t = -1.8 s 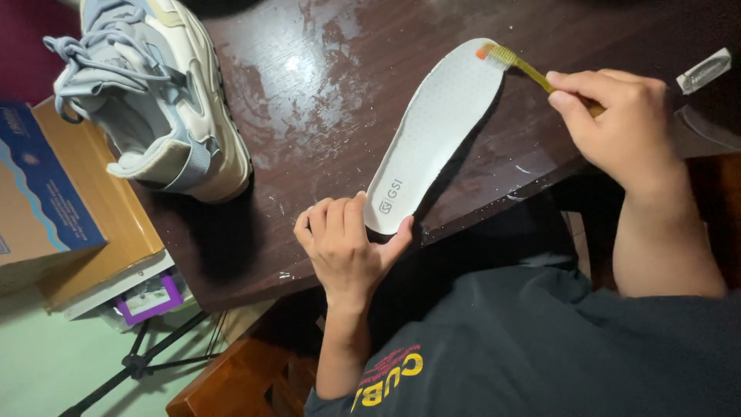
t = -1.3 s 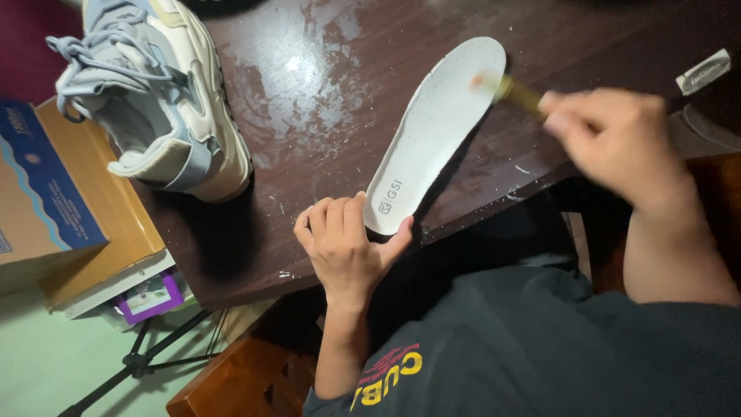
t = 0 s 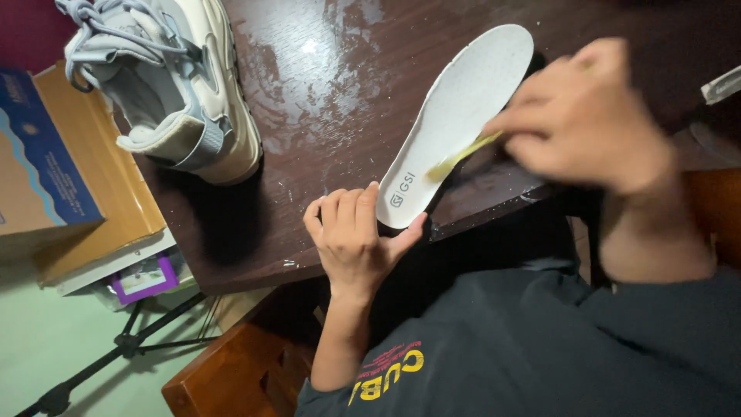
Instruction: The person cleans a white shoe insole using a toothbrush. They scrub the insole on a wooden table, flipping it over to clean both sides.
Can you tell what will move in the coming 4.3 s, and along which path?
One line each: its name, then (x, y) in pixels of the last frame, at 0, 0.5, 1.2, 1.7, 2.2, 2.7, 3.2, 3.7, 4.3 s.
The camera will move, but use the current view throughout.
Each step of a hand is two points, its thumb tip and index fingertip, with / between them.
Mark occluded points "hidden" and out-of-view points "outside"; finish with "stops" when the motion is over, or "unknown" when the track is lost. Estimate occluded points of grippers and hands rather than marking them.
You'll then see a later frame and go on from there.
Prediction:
yellow toothbrush: (496, 136) (462, 171) (462, 122) (443, 128) (432, 133) (466, 89) (577, 72) (476, 137) (566, 41)
left hand: (425, 212)/(373, 191) (423, 210)/(372, 191) (420, 211)/(374, 186) (420, 212)/(374, 186) (421, 212)/(374, 189) (419, 211)/(374, 188) (424, 211)/(374, 178) (427, 208)/(381, 169) (424, 209)/(382, 168)
right hand: (507, 131)/(487, 131) (478, 174)/(455, 167) (472, 136)/(448, 128) (444, 145)/(436, 138) (438, 134)/(434, 124) (468, 98)/(456, 90) (585, 72)/(570, 61) (504, 108)/(504, 119) (575, 47)/(561, 48)

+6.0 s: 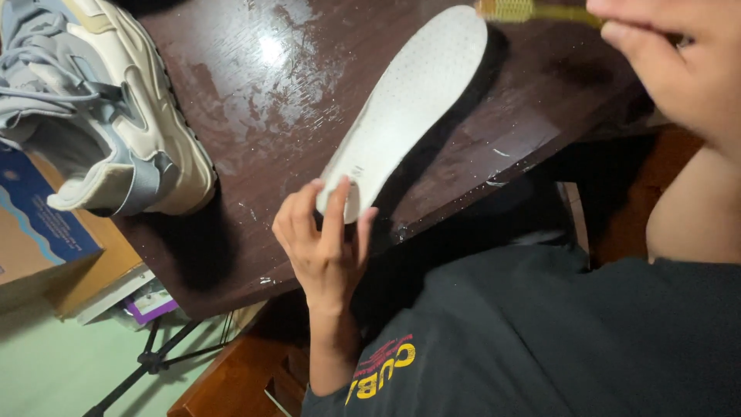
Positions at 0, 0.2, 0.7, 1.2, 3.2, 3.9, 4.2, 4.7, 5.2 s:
white shoe insole: (405, 111) (401, 124) (395, 121) (395, 128) stops
yellow toothbrush: (591, 15) (613, 43) (472, 125) (517, 52) hidden (437, 114) (428, 119) (424, 162) (445, 108)
left hand: (370, 205)/(344, 182) (329, 233)/(326, 208) (378, 209)/(367, 191) (376, 209)/(365, 191) (381, 204)/(376, 183) (388, 229)/(381, 208) (389, 227)/(382, 207) (387, 231)/(371, 209) (378, 238)/(355, 230)
right hand: (610, 27)/(594, 1) (630, 44)/(622, 21) (487, 124)/(468, 120) (527, 60)/(516, 37) outside (456, 120)/(441, 120) (446, 124)/(430, 129) (458, 160)/(412, 163) (465, 113)/(443, 101)

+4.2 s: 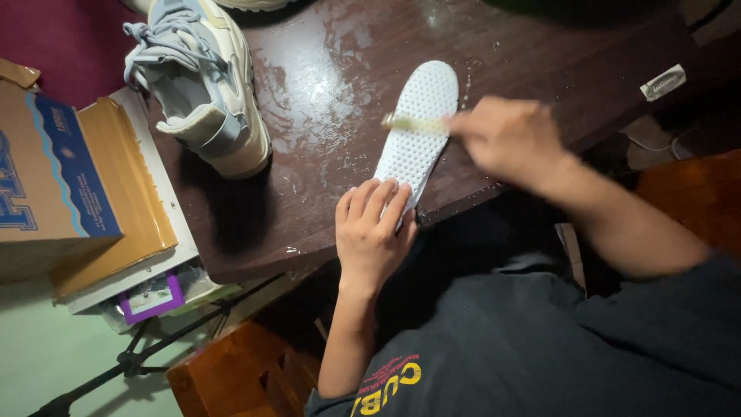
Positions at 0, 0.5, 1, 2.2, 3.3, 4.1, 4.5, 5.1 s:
yellow toothbrush: (452, 125) (446, 159) (466, 118) (421, 185) (469, 96) (459, 113) (499, 59) (501, 73)
left hand: (410, 210)/(408, 188) (410, 207)/(399, 186) (404, 207)/(384, 201) (398, 207)/(380, 211) (398, 205)/(390, 208) (421, 192)/(418, 166) (430, 190)/(418, 166) (418, 164)/(417, 147)
right hand: (466, 130)/(453, 133) (473, 160)/(435, 159) (482, 123)/(465, 112) (450, 191)/(415, 182) (474, 91)/(468, 95) (471, 101)/(466, 101) (506, 62)/(497, 54) (509, 77)/(500, 69)

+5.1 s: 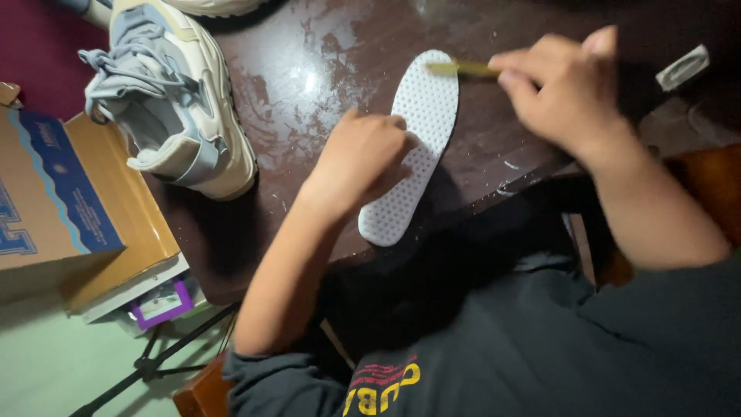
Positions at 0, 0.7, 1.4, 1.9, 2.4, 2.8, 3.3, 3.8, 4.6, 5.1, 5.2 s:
yellow toothbrush: (496, 71) (486, 62) (475, 139) (497, 82) (479, 137) (493, 101) (459, 178) (459, 147) (449, 173) (468, 96) (444, 138)
left hand: (410, 176)/(407, 157) (407, 182)/(417, 141) (406, 183)/(414, 118) (400, 171)/(419, 119) (406, 162)/(417, 112) (413, 144)/(412, 91) (414, 136)/(416, 92) (414, 134)/(415, 91) (401, 186)/(356, 168) (406, 188)/(360, 171) (408, 189)/(360, 172)
right hand: (504, 75)/(494, 66) (496, 65)/(483, 56) (492, 130)/(473, 133) (505, 79)/(493, 75) (494, 133)/(472, 135) (499, 100)/(490, 100) (474, 172)/(453, 175) (477, 143)/(452, 143) (469, 180)/(442, 165) (478, 112)/(466, 100) (466, 147)/(443, 138)

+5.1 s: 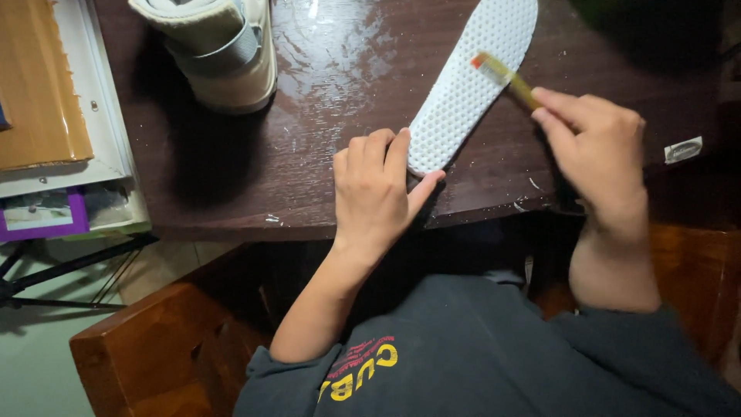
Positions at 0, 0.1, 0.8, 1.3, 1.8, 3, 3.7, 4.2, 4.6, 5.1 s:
white shoe insole: (474, 76) (474, 76) (474, 76) (474, 76) (474, 76) (485, 131) (446, 144) (458, 141) (470, 142) (474, 153)
yellow toothbrush: (533, 101) (497, 134) (519, 104) (502, 122) (547, 84) (501, 156) (487, 171) (449, 119) (459, 104) (457, 94)
left hand: (439, 171)/(403, 136) (440, 172)/(403, 137) (440, 175)/(402, 138) (440, 174)/(403, 138) (439, 172)/(403, 142) (406, 186)/(405, 155) (403, 176)/(410, 155) (403, 171)/(413, 156) (398, 167)/(412, 157) (396, 170)/(413, 159)
right hand: (534, 121)/(529, 103) (514, 151)/(499, 133) (528, 122)/(524, 98) (519, 134)/(502, 115) (558, 96)/(554, 75) (514, 160)/(503, 150) (494, 173)/(493, 166) (447, 127)/(450, 130) (455, 115)/(454, 110) (453, 104)/(448, 97)

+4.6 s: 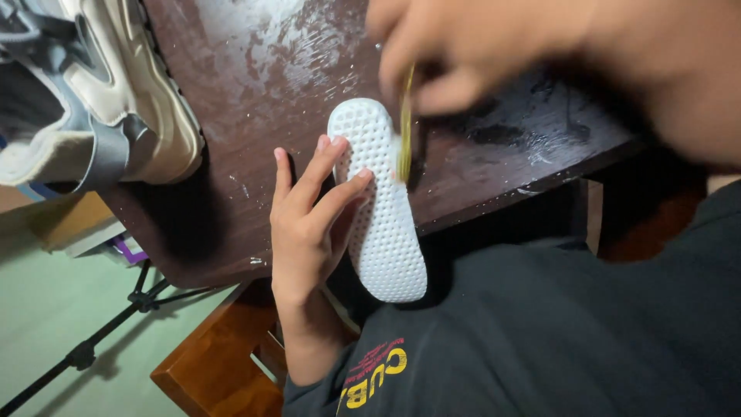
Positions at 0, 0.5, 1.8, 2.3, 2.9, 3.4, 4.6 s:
white shoe insole: (377, 202) (381, 204) (302, 216) (287, 207) (326, 200) (328, 199) (352, 168)
yellow toothbrush: (408, 93) (402, 79) (391, 116) (399, 144) (427, 124) (442, 146) (442, 130)
left hand: (356, 190)/(368, 176) (356, 192)/(370, 178) (341, 204)/(335, 224) (318, 208)/(335, 217) (395, 232)/(380, 217) (399, 231)/(383, 216) (400, 236)/(393, 217)
right hand: (405, 110)/(403, 103) (399, 97)/(394, 84) (402, 132)/(382, 124) (409, 160)/(395, 155) (431, 132)/(424, 128) (447, 165)/(440, 158) (447, 150)/(442, 138)

